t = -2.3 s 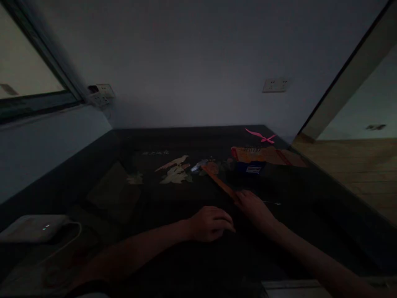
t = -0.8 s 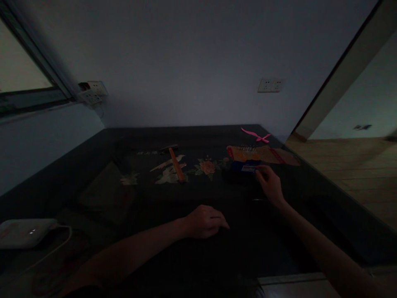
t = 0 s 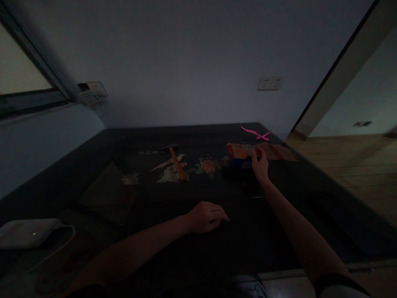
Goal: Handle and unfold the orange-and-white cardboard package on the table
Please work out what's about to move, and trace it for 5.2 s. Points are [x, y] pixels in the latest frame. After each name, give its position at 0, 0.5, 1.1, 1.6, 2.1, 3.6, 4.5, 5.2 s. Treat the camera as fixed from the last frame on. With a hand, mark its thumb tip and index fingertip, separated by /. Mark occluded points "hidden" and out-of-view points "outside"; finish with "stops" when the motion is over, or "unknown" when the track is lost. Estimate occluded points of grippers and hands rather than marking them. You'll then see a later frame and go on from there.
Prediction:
flattened orange cardboard package: [260, 151] [249, 156] [225, 177] stops
small blue box: [242, 164] [234, 172] hidden hidden hidden hidden hidden hidden
small metal nail: hidden hidden hidden [205, 175] [142, 193] hidden hidden hidden
small metal nail: hidden hidden hidden hidden hidden hidden [201, 176] [133, 202]
left hand: [220, 220]/[229, 223] [214, 202]/[223, 204] [205, 181]/[205, 179] [205, 175]/[204, 178] [147, 185]/[143, 189] [191, 183]/[192, 180] [201, 171]/[198, 173] [128, 203]/[133, 200]
right hand: [251, 153]/[256, 149] [242, 160]/[247, 153] [218, 189]/[221, 173] [217, 191]/[219, 176] stops

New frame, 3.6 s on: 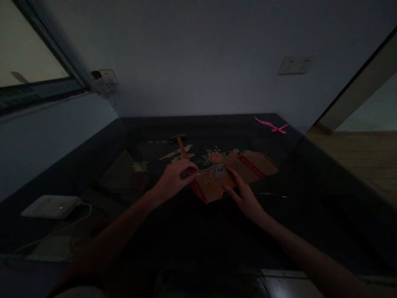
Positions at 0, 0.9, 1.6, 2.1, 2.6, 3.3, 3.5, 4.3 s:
small metal nail: hidden [207, 168] [142, 188] hidden hidden hidden hidden hidden
left hand: [197, 174]/[197, 172] [207, 164]/[204, 165] [137, 189]/[142, 186] [134, 191]/[139, 187] [158, 173]/[162, 171] [219, 171]/[220, 171] [220, 171]/[220, 172] [209, 162]/[209, 162]

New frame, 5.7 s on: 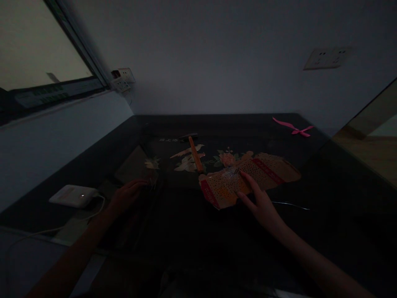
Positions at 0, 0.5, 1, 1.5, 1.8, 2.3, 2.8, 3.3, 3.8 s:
flattened orange cardboard package: [247, 177] [246, 177] [249, 176] [248, 177] [246, 177] [216, 188] [186, 165] [180, 147] [179, 144]
small blue box: hidden hidden hidden hidden hidden hidden [182, 189] [175, 166] [172, 162]
left hand: [140, 190]/[147, 185] [189, 171]/[195, 169] [239, 172]/[238, 174] [237, 160]/[234, 164] [172, 161]/[170, 164] [152, 178]/[149, 180] [150, 182]/[149, 179] [153, 181]/[154, 177] [157, 182]/[158, 178]
right hand: [239, 192]/[241, 173] [238, 191]/[240, 173] [238, 192]/[240, 173] [237, 192]/[240, 173] [239, 192]/[240, 173] [215, 204]/[215, 179] [181, 177]/[185, 160] [173, 155]/[180, 144] [171, 150]/[179, 141]

